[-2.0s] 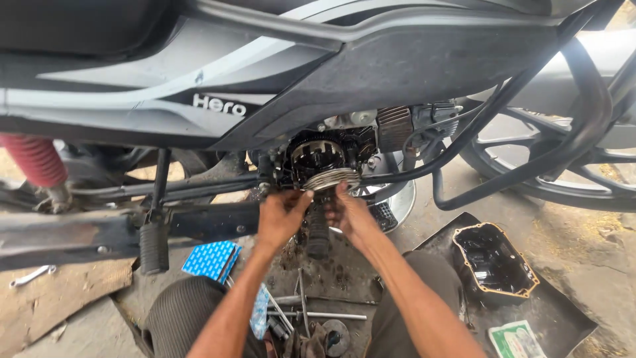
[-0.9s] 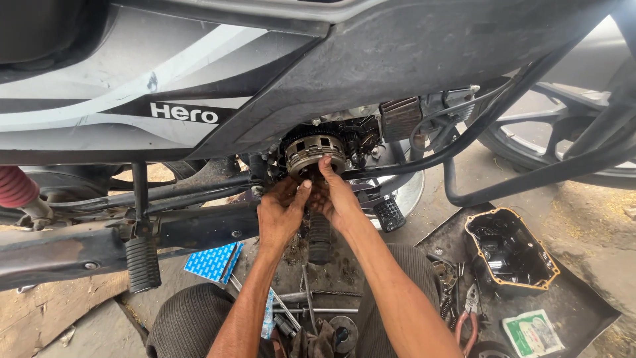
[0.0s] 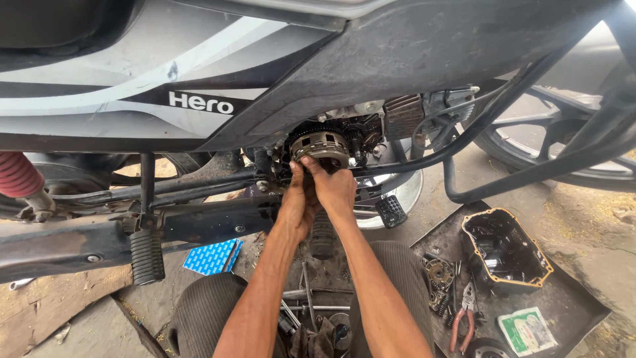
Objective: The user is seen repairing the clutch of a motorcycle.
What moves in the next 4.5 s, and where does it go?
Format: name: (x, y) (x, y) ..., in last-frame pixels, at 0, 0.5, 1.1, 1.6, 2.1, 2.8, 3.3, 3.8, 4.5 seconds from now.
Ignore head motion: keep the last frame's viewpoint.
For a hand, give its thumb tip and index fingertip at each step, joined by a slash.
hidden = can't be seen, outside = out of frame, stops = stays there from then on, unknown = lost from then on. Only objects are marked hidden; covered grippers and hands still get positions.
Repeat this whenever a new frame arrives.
right hand: (302, 159)/(323, 187) (301, 160)/(321, 183) (304, 160)/(318, 185) (303, 162)/(320, 188) (303, 160)/(315, 177) (304, 159)/(316, 177) (304, 159)/(314, 178) (298, 159)/(318, 188) (303, 158)/(317, 186)

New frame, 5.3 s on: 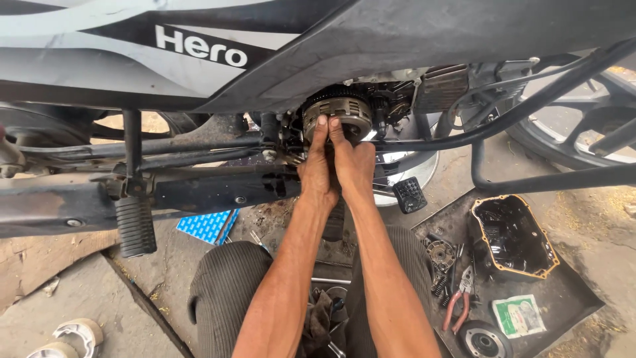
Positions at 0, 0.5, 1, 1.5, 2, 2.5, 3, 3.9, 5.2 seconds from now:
dirty brown rag: (318, 318) (318, 318) (306, 332) (312, 319) stops
small metal washer: hidden hidden hidden (403, 240) (403, 240) (408, 237) (447, 209) (330, 138) hidden
left hand: (323, 124)/(330, 134) (303, 125)/(300, 146) (287, 198)/(285, 204) (283, 230)/(279, 229) (321, 242)/(307, 220) (318, 240)/(303, 221) (328, 242)/(312, 218) (331, 243)/(315, 223) (316, 231)/(302, 214)
right hand: (332, 121)/(332, 147) (376, 128)/(363, 135) (313, 342)/(308, 319) (330, 298)/(333, 272) (424, 245)/(422, 242) (407, 242)/(415, 239) (446, 208)/(450, 204) (326, 139)/(336, 132) (450, 287)/(450, 281)

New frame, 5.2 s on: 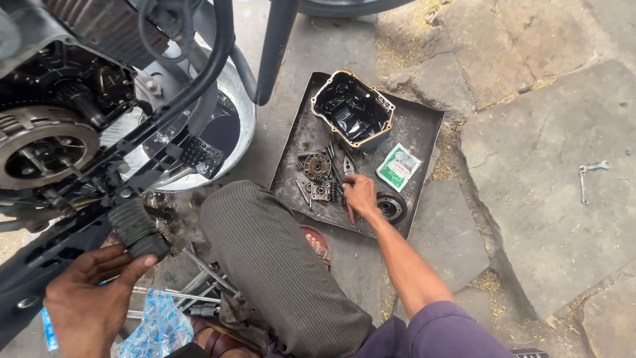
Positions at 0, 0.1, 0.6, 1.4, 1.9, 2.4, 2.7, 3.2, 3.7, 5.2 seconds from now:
left hand: (147, 260)/(120, 255) (148, 259)/(122, 254) (147, 258)/(124, 254) (137, 264)/(107, 257) (142, 263)/(112, 253) (140, 266)/(113, 258) (142, 268)/(116, 256) stops
right hand: (345, 183)/(344, 178) (341, 184)/(339, 179) (327, 175)/(327, 166) (127, 200)/(106, 168) (57, 165)/(51, 151) (43, 163)/(39, 144) (25, 169)/(33, 151) (22, 162)/(55, 163) (40, 149)/(63, 175) (53, 156)/(76, 158)

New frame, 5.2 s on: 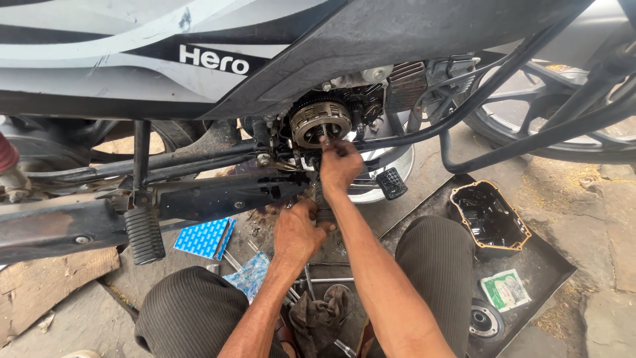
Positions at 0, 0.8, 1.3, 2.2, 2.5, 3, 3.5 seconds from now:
left hand: (333, 228)/(315, 210) (331, 228)/(316, 211) (331, 228)/(316, 212) (306, 140)/(310, 145) (308, 138)/(306, 146) (308, 137)/(313, 146) (308, 134)/(316, 146)

